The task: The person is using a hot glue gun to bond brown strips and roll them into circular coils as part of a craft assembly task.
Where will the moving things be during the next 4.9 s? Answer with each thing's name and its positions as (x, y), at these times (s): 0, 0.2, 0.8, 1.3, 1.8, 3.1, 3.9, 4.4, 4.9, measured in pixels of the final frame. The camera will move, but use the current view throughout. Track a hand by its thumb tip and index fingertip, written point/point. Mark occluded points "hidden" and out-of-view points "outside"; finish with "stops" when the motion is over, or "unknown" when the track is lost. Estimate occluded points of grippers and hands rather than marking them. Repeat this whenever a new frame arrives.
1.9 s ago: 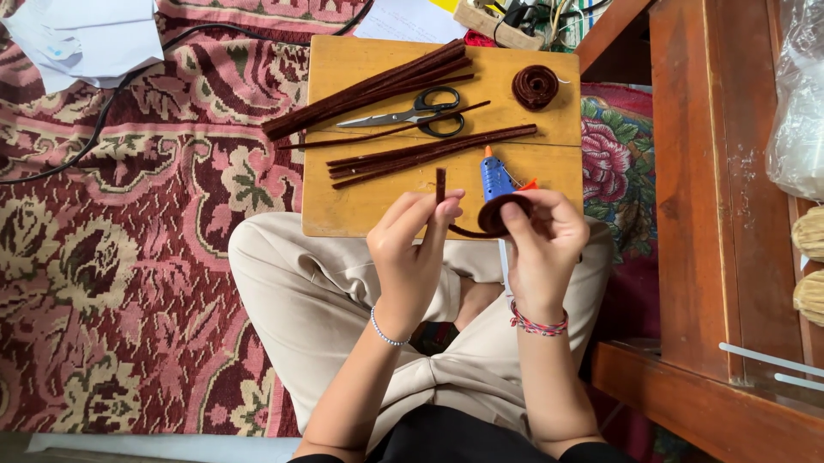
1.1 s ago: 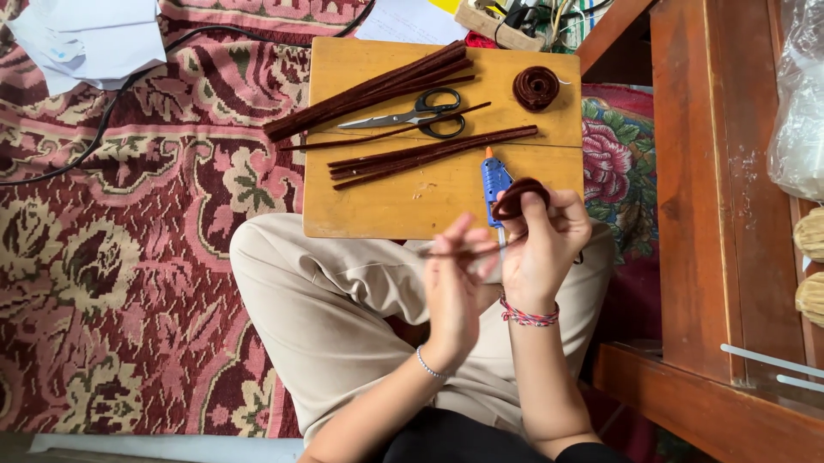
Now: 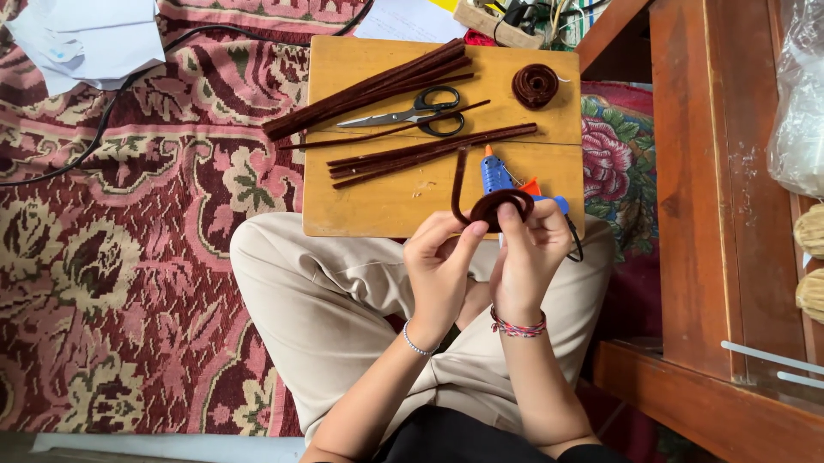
partly rolled brown pipe cleaner coil: (500, 210) (491, 208) (485, 212) (475, 211) (482, 217) (517, 186) (494, 197) (485, 208) (490, 205)
left hand: (482, 224)/(478, 217) (476, 216)/(473, 213) (466, 213)/(463, 216) (454, 209)/(453, 213) (469, 215)/(466, 214) (453, 204)/(456, 205) (409, 181)/(406, 171) (458, 159)/(461, 142) (493, 166)/(489, 152)
right hand: (507, 202)/(516, 217) (489, 214)/(507, 205) (508, 209)/(513, 191) (502, 214)/(502, 191) (486, 215)/(488, 195) (520, 180)/(529, 169) (496, 190)/(506, 184) (482, 206)/(494, 197) (490, 200)/(496, 193)

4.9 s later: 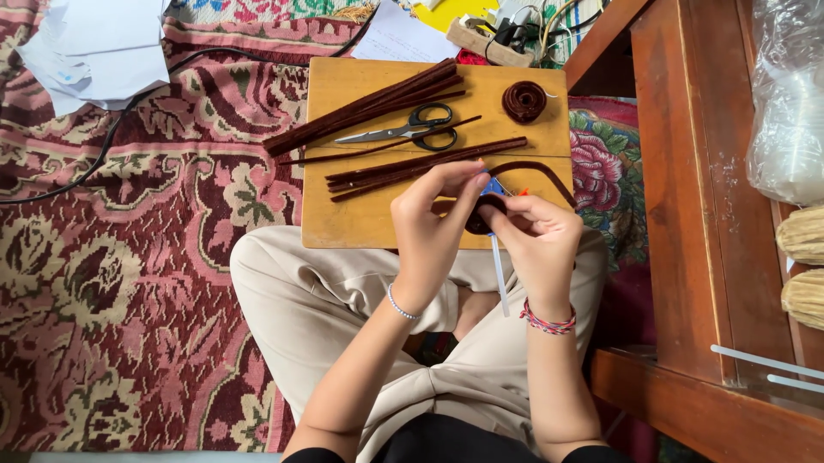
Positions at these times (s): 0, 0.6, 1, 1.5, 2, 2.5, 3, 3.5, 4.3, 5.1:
partly rolled brown pipe cleaner coil: (483, 213) (485, 211) (490, 207) (495, 202) (495, 202) (493, 204) (492, 205) (486, 214) (475, 211) (468, 197)
left hand: (484, 176)/(480, 163) (469, 172)/(469, 161) (476, 179)/(472, 166) (487, 186)/(493, 172) (488, 188)/(492, 169) (478, 186)/(483, 167) (479, 192)/(492, 179) (479, 200)/(489, 181) (468, 199)/(470, 195) (454, 188)/(460, 175)
right hand: (483, 209)/(489, 202) (492, 205)/(496, 196) (494, 201)/(501, 194) (500, 195)/(505, 190) (502, 196)/(508, 182) (496, 200)/(504, 174) (536, 204)/(534, 167) (499, 206)/(488, 201) (485, 205)/(481, 182) (490, 194)/(477, 190)

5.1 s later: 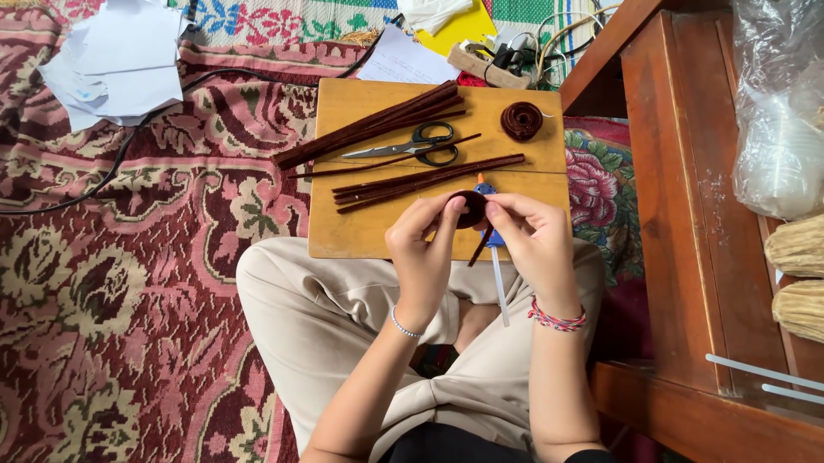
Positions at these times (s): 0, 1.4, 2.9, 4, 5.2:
partly rolled brown pipe cleaner coil: (467, 208) (475, 230) (472, 223) (474, 215) (472, 204)
left hand: (454, 199)/(459, 187) (473, 221)/(470, 225) (456, 203)/(461, 213) (474, 227)/(465, 213) (478, 224)/(469, 221)

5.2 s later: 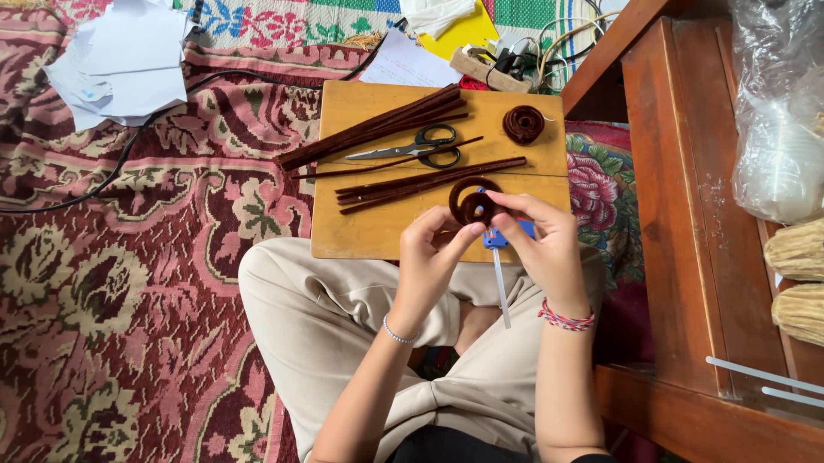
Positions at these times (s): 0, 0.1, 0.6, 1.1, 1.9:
left hand: (481, 226)/(472, 223) (478, 226)/(467, 225) (468, 219)/(462, 224) (473, 224)/(469, 227) (443, 203)/(458, 214)
right hand: (489, 216)/(482, 200) (505, 212)/(483, 200) (489, 217)/(493, 204) stops

